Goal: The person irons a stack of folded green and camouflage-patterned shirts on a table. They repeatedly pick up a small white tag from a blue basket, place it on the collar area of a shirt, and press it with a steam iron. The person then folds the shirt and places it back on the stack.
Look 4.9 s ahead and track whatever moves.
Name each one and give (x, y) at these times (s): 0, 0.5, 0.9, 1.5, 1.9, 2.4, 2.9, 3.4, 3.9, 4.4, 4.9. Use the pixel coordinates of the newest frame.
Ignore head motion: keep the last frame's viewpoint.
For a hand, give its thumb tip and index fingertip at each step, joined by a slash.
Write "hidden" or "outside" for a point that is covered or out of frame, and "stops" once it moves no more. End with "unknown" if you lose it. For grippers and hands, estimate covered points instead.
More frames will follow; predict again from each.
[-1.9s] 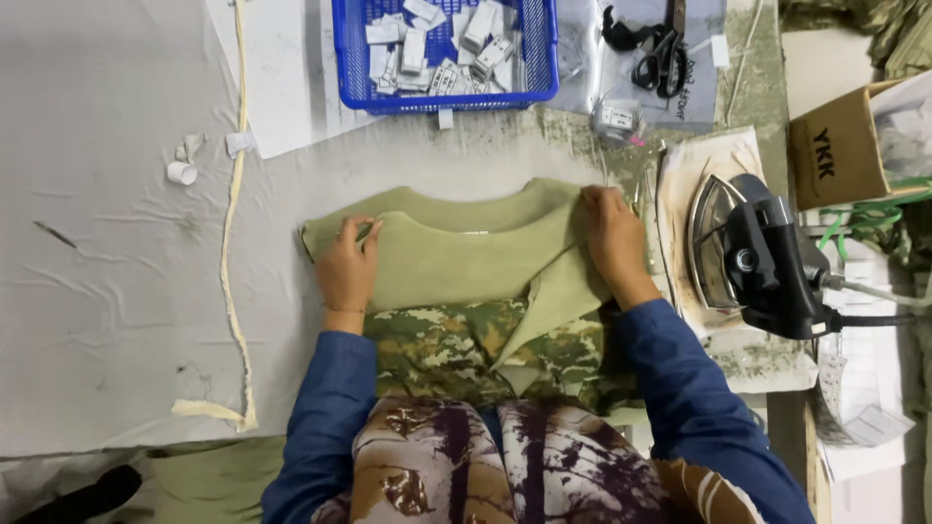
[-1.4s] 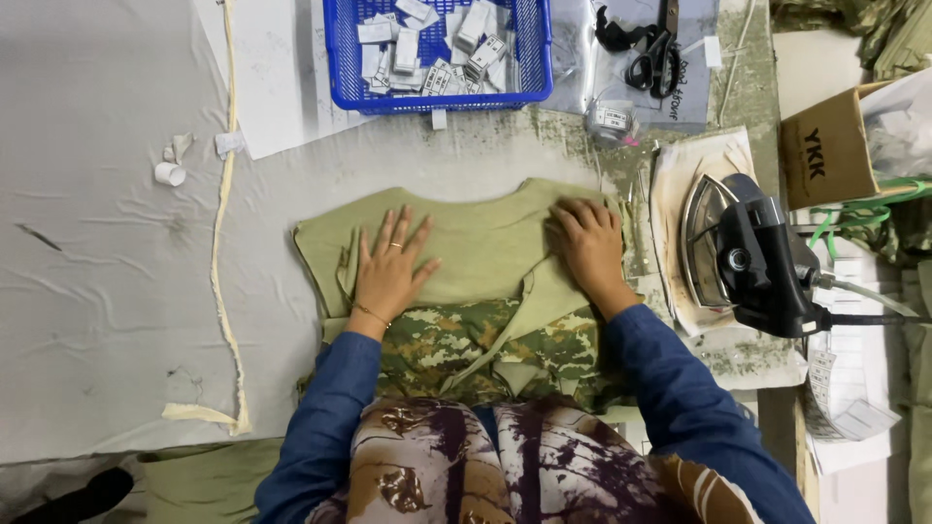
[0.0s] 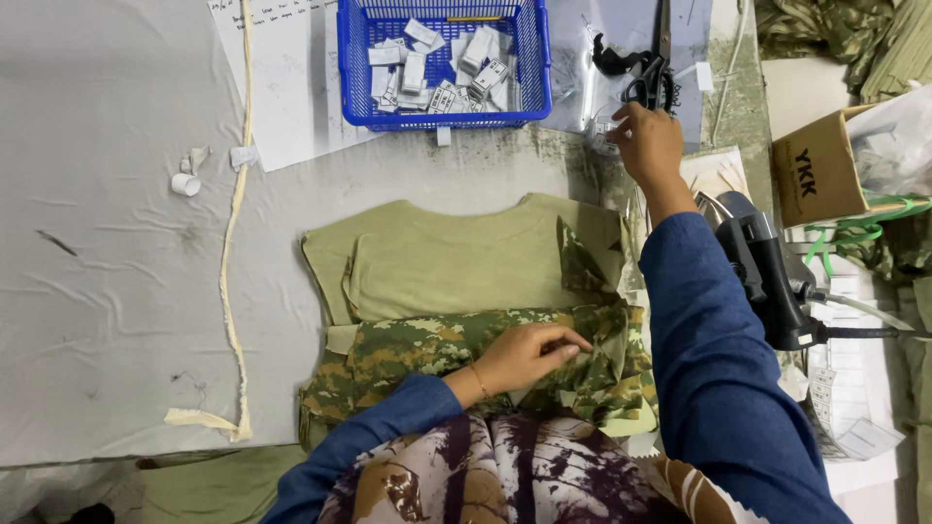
black steam iron: (757, 277) (757, 277) (757, 277) (757, 277) (757, 277) (757, 277) (663, 248) (592, 252) (747, 274) stops
small white tag: hidden (617, 130) (551, 210) (484, 268) stops
left hand: (575, 352)/(585, 350) (565, 335)/(575, 336) (516, 285)/(522, 274) (464, 268)/(421, 224) (469, 280)/(414, 223) (466, 274)/(417, 221) (375, 258)/(343, 230) (421, 316)/(412, 301) (469, 354)/(463, 353) (493, 340)/(485, 332) (416, 363)/(424, 351)
right hand: (613, 137)/(617, 124) (623, 124)/(620, 112) (567, 206)/(569, 174) (498, 268)/(516, 256) (499, 275)/(521, 261) (564, 241)/(588, 223) (617, 242)/(644, 209) (554, 240)/(578, 215) (627, 249)/(661, 223) (502, 342)/(525, 329) (594, 341)/(586, 324)

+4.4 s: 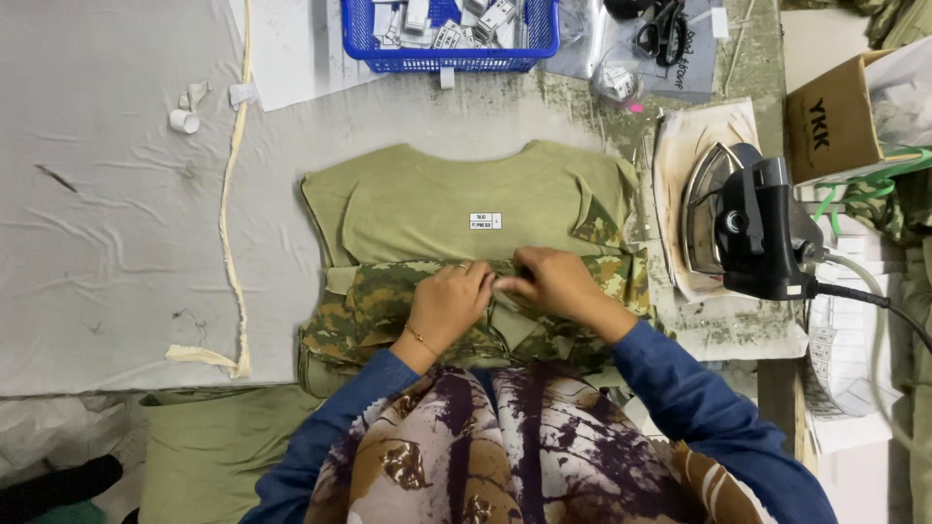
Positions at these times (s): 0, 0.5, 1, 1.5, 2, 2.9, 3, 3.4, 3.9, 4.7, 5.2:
black steam iron: (750, 226) (750, 226) (750, 226) (750, 226) (750, 226) (750, 226) (750, 226) (750, 226) (750, 226) (642, 190) (597, 192)
green and camouflage shirt: (492, 294) (494, 290) (493, 218) (494, 215) (481, 208) stops
left hand: (491, 283)/(483, 277) (414, 305)/(421, 295) (436, 181)/(415, 171) (496, 233)/(489, 223) (591, 369)/(612, 368) (509, 222)/(503, 239) (501, 231)/(492, 241) (489, 221)/(450, 172) (483, 217)/(440, 162) (404, 184)/(384, 153) (446, 256)/(443, 239)
right hand: (500, 286)/(523, 275) (593, 291)/(585, 274) (582, 180)/(592, 170) (560, 198)/(567, 191) (619, 80)/(628, 76) (518, 224)/(521, 210) (518, 237)/(516, 220) (513, 218)/(527, 196) (514, 215)/(543, 195) (604, 190)/(631, 156) (556, 176)/(589, 159)

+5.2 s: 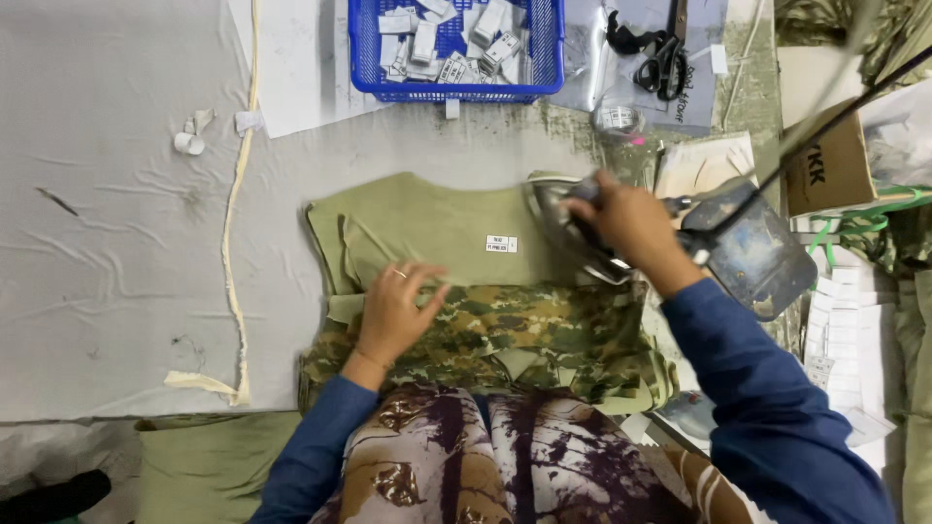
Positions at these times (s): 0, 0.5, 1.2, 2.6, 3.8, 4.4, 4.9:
black steam iron: (600, 229) (753, 249) stops
green and camouflage shirt: hidden hidden (491, 316) (498, 236) (490, 236) stops
left hand: (450, 289)/(447, 272) (469, 319)/(462, 323) (451, 333)/(459, 317) (453, 236)/(439, 195) (516, 272)/(510, 217) (479, 248)/(448, 206) (487, 255)/(433, 194)
right hand: (560, 211)/(592, 193) (662, 204)/(700, 195) (547, 323)/(533, 312) (579, 207)/(625, 165) (507, 254)/(513, 247) (518, 251)/(533, 236) (519, 254)/(541, 240)

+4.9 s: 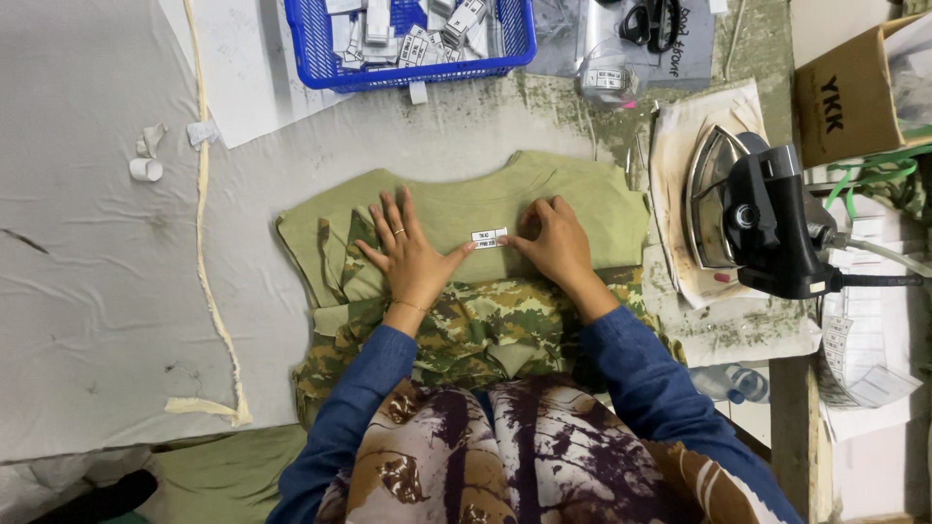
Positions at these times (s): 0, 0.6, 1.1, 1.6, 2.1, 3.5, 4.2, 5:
black steam iron: (759, 217) (759, 217) (759, 217) (759, 201) (494, 239) (775, 221) stops
green and camouflage shirt: hidden hidden hidden hidden hidden (482, 309) (475, 309) (491, 266)
left hand: (470, 249)/(405, 191) (469, 246)/(412, 192) (471, 246)/(416, 192) (380, 225)/(344, 193) (350, 228)/(331, 199) (470, 331)/(465, 306) (447, 316)/(448, 303) (368, 238)/(359, 245)
right hand: (505, 243)/(528, 226) (504, 245)/(526, 227) (500, 244)/(527, 229) (752, 152)/(800, 157) (450, 275)/(458, 229) (495, 296)/(502, 302) (495, 307)/(500, 306) (627, 185)/(624, 173)

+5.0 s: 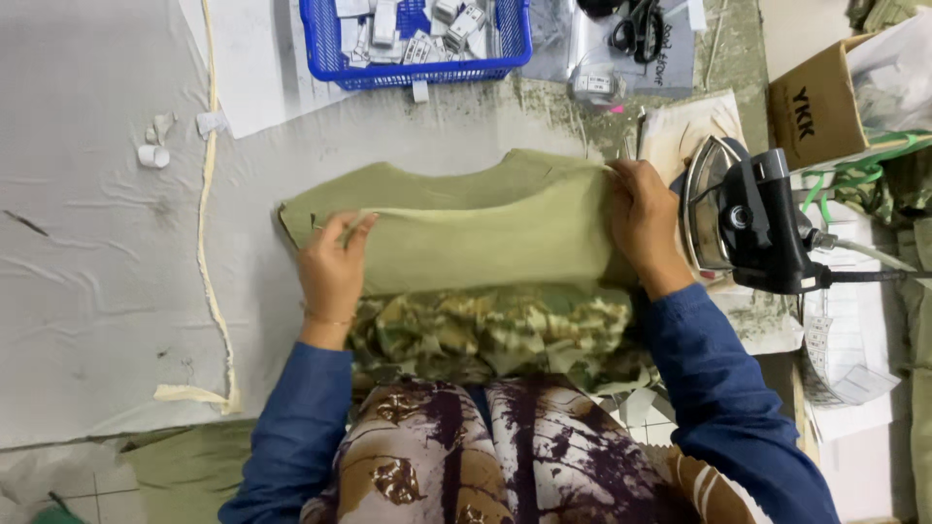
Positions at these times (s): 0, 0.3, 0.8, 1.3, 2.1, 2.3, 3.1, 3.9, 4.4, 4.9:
black steam iron: (751, 217) (751, 217) (751, 217) (751, 217) (751, 217) (751, 217) (751, 217) (751, 217) (755, 204) (472, 228)
green and camouflage shirt: (484, 249) (475, 220) (465, 215) stops
small white tag: hidden hidden hidden hidden (607, 65) (619, 58) (471, 213) (473, 221) stops
left hand: (365, 216)/(357, 225) (385, 191)/(374, 187) (377, 175)/(363, 147) (426, 212)/(405, 169) (426, 211)/(405, 169) (426, 210)/(404, 169) (457, 227)/(418, 193) (455, 232)/(407, 182) (374, 216)/(341, 187) (347, 216)/(323, 193)
right hand: (614, 174)/(611, 162) (572, 169)/(566, 158) (562, 149)/(585, 115) (592, 69)/(601, 61) (594, 75)/(598, 58) (594, 64)/(608, 46) (488, 216)/(506, 194) (488, 226)/(518, 202) (760, 156)/(803, 164) (429, 275)/(420, 226)

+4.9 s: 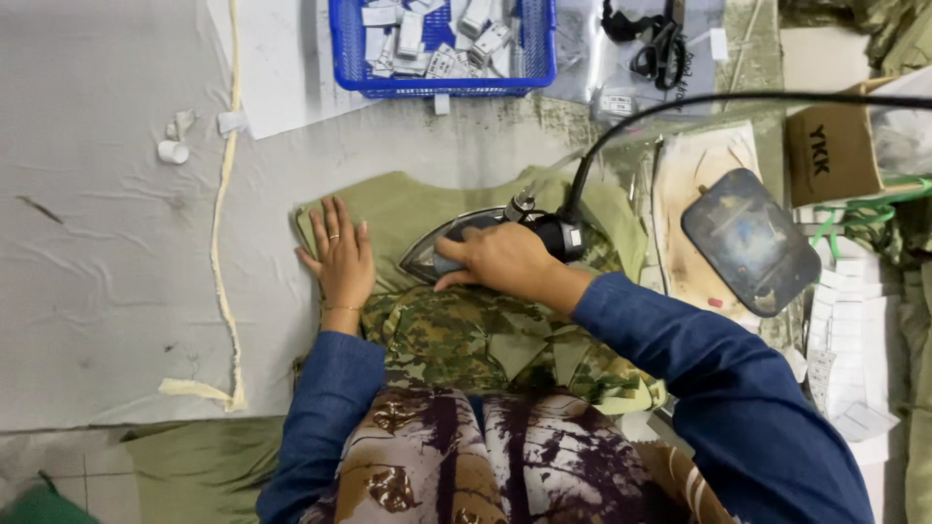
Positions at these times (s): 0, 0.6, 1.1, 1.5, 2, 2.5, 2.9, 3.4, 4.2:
black steam iron: (488, 247) (762, 234) (775, 252) stops
green and camouflage shirt: hidden hidden (477, 299) (502, 291) (490, 262) (470, 264) (482, 234) (473, 237) (473, 237)
left hand: (362, 226)/(340, 201) (463, 317)/(457, 310) (453, 295)/(444, 302) (454, 311)/(450, 303) (381, 289)/(386, 268) (331, 222)/(322, 222) (419, 196)/(403, 188) (426, 223)/(397, 188) (462, 275)/(456, 245)
right hand: (443, 292)/(437, 242) (760, 177)/(798, 195) (520, 318)/(511, 279) (607, 306)/(590, 279) (618, 244)/(615, 236) (588, 194)/(598, 192) (560, 205)/(577, 184) (615, 107)/(619, 98) (637, 80)/(650, 74)

